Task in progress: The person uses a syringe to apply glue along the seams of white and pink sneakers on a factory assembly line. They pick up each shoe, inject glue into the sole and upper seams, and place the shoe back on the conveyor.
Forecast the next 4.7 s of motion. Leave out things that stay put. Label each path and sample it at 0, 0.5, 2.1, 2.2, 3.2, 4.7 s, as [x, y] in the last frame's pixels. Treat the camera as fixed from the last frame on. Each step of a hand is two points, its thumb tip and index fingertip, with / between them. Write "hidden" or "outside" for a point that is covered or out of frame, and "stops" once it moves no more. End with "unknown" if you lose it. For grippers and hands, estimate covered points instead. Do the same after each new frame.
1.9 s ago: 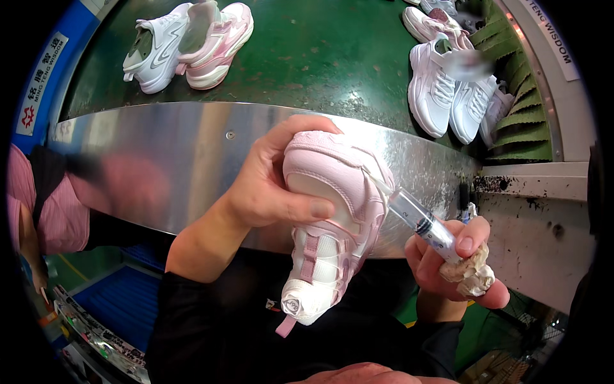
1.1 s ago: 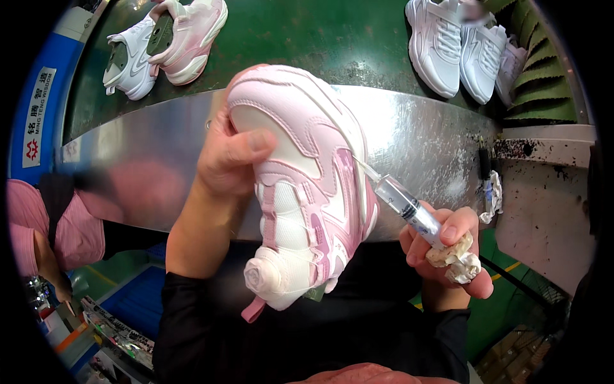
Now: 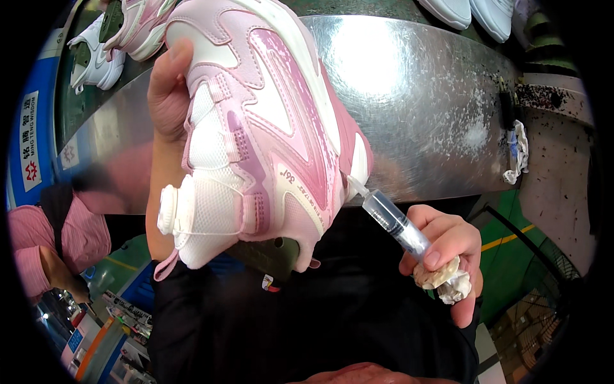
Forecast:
pink and white sneaker: [267, 136] [266, 140] [262, 147] [259, 148] [250, 175] hidden
glue syringe with padded plunger: [398, 227] [400, 235] [384, 209] [382, 206] [347, 223] [444, 294]
left hand: [174, 46]/[214, 18] [174, 37]/[212, 15] [158, 107]/[201, 90] [157, 118]/[198, 99] [256, 270]/[273, 210] unknown
right hand: [462, 334]/[423, 264] [466, 327]/[423, 268] [426, 313]/[405, 246] [421, 312]/[401, 244] [370, 333]/[361, 270] outside/[429, 343]

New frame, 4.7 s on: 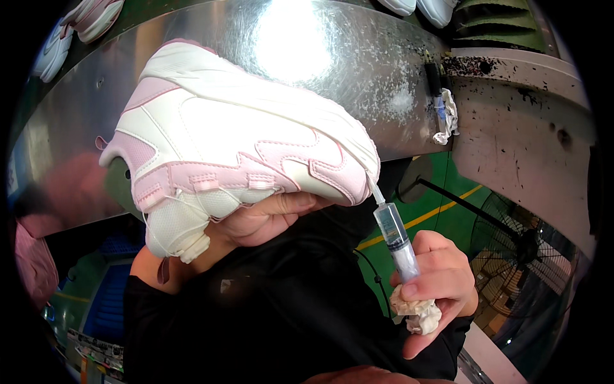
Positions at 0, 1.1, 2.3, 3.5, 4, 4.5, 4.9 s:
pink and white sneaker: hidden [245, 102] [219, 144] outside stops
pink and white sneaker: [96, 17] [96, 17] [96, 17] [96, 17] outside [155, 77] [192, 68]
glue syringe with padded plunger: [398, 244] [362, 236] [450, 220] [403, 134] [397, 140] [402, 135] [405, 146]
right hand: [402, 355]/[399, 294] [327, 300]/[344, 273] [387, 323]/[436, 263] [387, 216]/[401, 147] [392, 228]/[396, 149] [397, 198]/[401, 139] [410, 212]/[408, 149]

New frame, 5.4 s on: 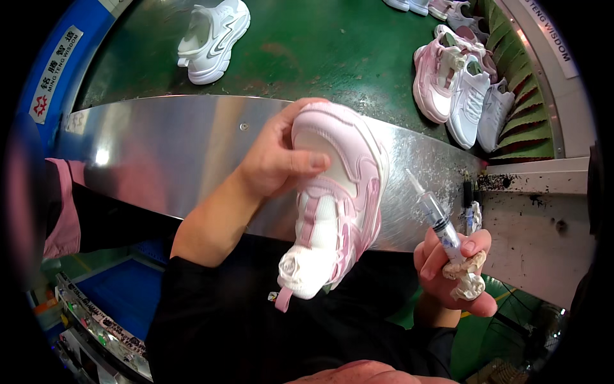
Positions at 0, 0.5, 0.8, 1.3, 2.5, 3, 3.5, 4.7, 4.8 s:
pink and white sneaker: [334, 197] [315, 206] [315, 201] [327, 187] [359, 192] [347, 195] hidden [330, 197] [328, 198]
glue syringe with padded plunger: [442, 227] [420, 222] [420, 223] [414, 209] [391, 257] [387, 265] [388, 268] [381, 261] [378, 257]
left hand: [325, 165]/[334, 105] [328, 217]/[348, 136] [328, 217]/[346, 134] [320, 195]/[332, 118] [288, 116]/[320, 110] [286, 108]/[316, 105] unknown
right hand: [491, 319]/[466, 244] [505, 306]/[460, 239] [505, 311]/[457, 247] [498, 300]/[449, 234] [439, 326]/[408, 275] [428, 335]/[403, 285] [439, 326]/[405, 285] [409, 328]/[394, 283] [404, 326]/[390, 280]

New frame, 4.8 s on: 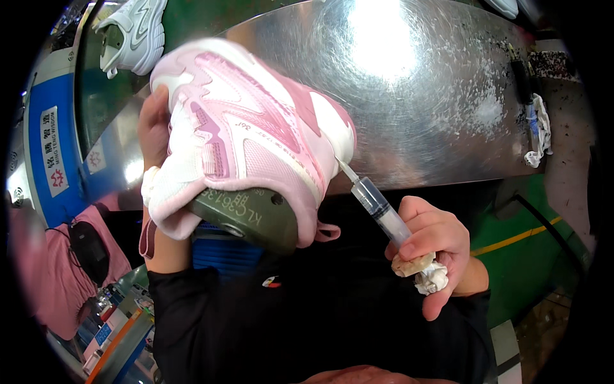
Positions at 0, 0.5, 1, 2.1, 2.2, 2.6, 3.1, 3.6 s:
pink and white sneaker: [248, 146] [226, 164] [248, 172] [259, 175] [266, 174] [292, 167] [306, 163] [292, 145]
glue syringe with padded plunger: [381, 211] [348, 196] [337, 206] [377, 294] [388, 297] [428, 315] [445, 309] [427, 286]
left hand: [165, 87]/[209, 75] [197, 202]/[185, 171] [246, 256]/[258, 205] [293, 266]/[326, 230] [298, 262]/[333, 232] [343, 249]/[378, 221] [380, 224]/[409, 193] [379, 212]/[422, 193]
right hand: [420, 325]/[398, 254] [374, 303]/[362, 236] [357, 313]/[346, 250] outside/[373, 347] outside/[380, 352] outside/[405, 372] outside/[409, 357] [370, 325]/[387, 316]

